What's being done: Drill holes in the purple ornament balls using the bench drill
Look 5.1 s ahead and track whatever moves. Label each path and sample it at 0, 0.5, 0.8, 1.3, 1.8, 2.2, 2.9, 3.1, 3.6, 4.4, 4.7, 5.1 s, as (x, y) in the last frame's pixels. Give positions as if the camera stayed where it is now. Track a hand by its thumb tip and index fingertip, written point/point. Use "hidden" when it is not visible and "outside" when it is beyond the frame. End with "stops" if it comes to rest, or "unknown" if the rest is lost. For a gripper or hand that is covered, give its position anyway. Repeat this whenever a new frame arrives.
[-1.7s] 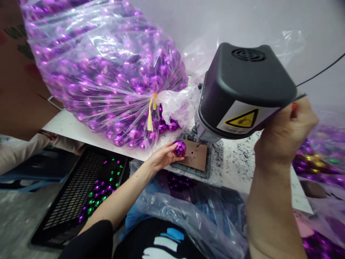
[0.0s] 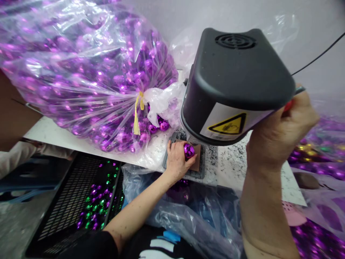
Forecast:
drill feed lever with red grip: (289, 104) (263, 157) (267, 156) (278, 148) (278, 152) (250, 169) (250, 172) (245, 175) (232, 174) (292, 99) (288, 101) (284, 102)
purple ornament ball: (189, 150) (188, 151) (188, 151) (188, 151) (189, 151) (189, 151) (189, 151) (189, 152) (189, 152) (180, 178) hidden hidden
left hand: (193, 153)/(188, 144) (193, 153)/(188, 145) (192, 153)/(188, 144) (193, 153)/(188, 145) (194, 152)/(188, 145) (192, 153)/(188, 145) (192, 153)/(188, 145) (193, 154)/(188, 147) (193, 153)/(189, 145) (185, 182)/(185, 165) (170, 145)/(170, 135) (168, 131)/(170, 121)
right hand: (286, 83)/(254, 106) (242, 150)/(238, 141) (244, 145)/(236, 144) (256, 133)/(241, 139) (255, 134)/(243, 148) (232, 156)/(229, 153) (231, 157)/(228, 149) (228, 160)/(226, 153) (223, 159)/(221, 152) (270, 83)/(257, 114) (276, 77)/(260, 114) (272, 84)/(256, 111)

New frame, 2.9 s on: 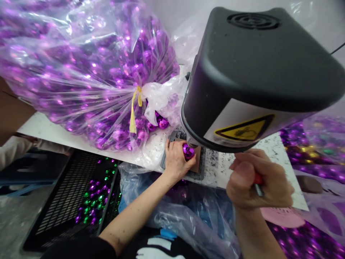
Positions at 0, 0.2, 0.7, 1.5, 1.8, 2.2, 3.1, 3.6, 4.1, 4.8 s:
drill feed lever with red grip: (257, 180) (250, 181) (235, 179) (316, 97) (310, 99) (304, 100) (308, 100) (310, 101) (314, 122) (256, 177)
purple ornament ball: (188, 151) (188, 151) (188, 151) (178, 178) hidden hidden hidden hidden hidden hidden
purple ornament ball: (163, 124) (163, 124) (163, 124) (163, 124) (163, 124) (165, 124) (183, 151) (188, 151) stops
left hand: (192, 153)/(187, 145) (192, 154)/(188, 146) (192, 153)/(188, 144) (184, 183)/(183, 166) (169, 144)/(169, 134) (167, 129)/(169, 118) (188, 156)/(183, 142) (195, 156)/(189, 145) (193, 153)/(188, 145) (193, 154)/(189, 145)
right hand: (235, 161)/(233, 153) (231, 163)/(229, 156) (225, 162)/(224, 154) (291, 76)/(268, 114) (302, 68)/(272, 114) (292, 78)/(266, 111) (294, 73)/(273, 116) (297, 75)/(268, 113) (289, 102)/(263, 122) (232, 162)/(243, 151)

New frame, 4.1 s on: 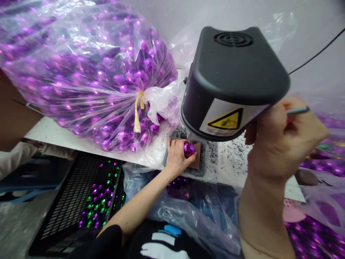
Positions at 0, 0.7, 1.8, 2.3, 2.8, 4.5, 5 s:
drill feed lever with red grip: (289, 115) (249, 166) (290, 117) (286, 99) (284, 100) hidden (287, 99)
purple ornament ball: (189, 149) (189, 149) (187, 149) (178, 193) hidden hidden hidden
purple ornament ball: hidden hidden hidden hidden (154, 121) (189, 149) (189, 149)
left hand: (194, 152)/(189, 144) (194, 153)/(190, 144) (194, 152)/(190, 144) (187, 204)/(187, 178) (153, 131)/(160, 126) (195, 155)/(190, 144) (194, 152)/(189, 144)
right hand: (268, 100)/(252, 118) (229, 155)/(237, 145) (267, 105)/(252, 122) (275, 74)/(278, 112) (273, 78)/(273, 111) unknown

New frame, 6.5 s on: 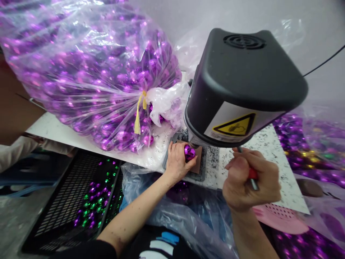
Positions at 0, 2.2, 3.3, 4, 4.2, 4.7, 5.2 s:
drill feed lever with red grip: (251, 173) (299, 103) stops
purple ornament ball: hidden hidden (171, 155) (184, 152) (188, 153) stops
left hand: (194, 155)/(189, 145) (153, 139)/(155, 138) (166, 147)/(174, 148) (190, 159)/(186, 143) (191, 160)/(189, 144) (193, 159)/(191, 147) (195, 159)/(190, 146)
right hand: (232, 159)/(234, 155) (284, 84)/(265, 107) (283, 85)/(268, 107) (290, 85)/(266, 109) (287, 86)/(263, 107) (287, 86)/(260, 106) (295, 87)/(263, 108)

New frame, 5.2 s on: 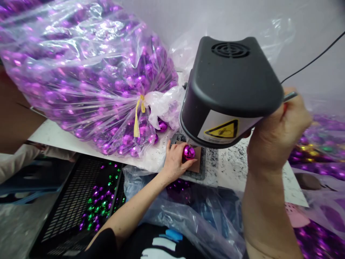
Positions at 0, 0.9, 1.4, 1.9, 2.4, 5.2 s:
drill feed lever with red grip: (284, 103) (285, 103) (284, 103) (285, 104) (261, 165) hidden
purple ornament ball: (189, 153) (178, 147) (186, 152) (189, 152) (190, 152) hidden
left hand: (195, 158)/(190, 146) (179, 144)/(177, 141) (191, 156)/(187, 144) (195, 156)/(190, 146) (194, 156)/(190, 146) (127, 138)/(115, 132)
right hand: (279, 90)/(255, 108) (278, 89)/(254, 108) (276, 89)/(255, 109) (277, 90)/(255, 110) (243, 151)/(243, 148) unknown

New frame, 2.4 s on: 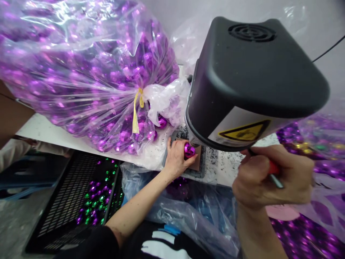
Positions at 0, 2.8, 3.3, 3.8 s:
left hand: (194, 153)/(190, 144) (124, 134)/(111, 128) (135, 141)/(138, 141) (134, 139)/(122, 132)

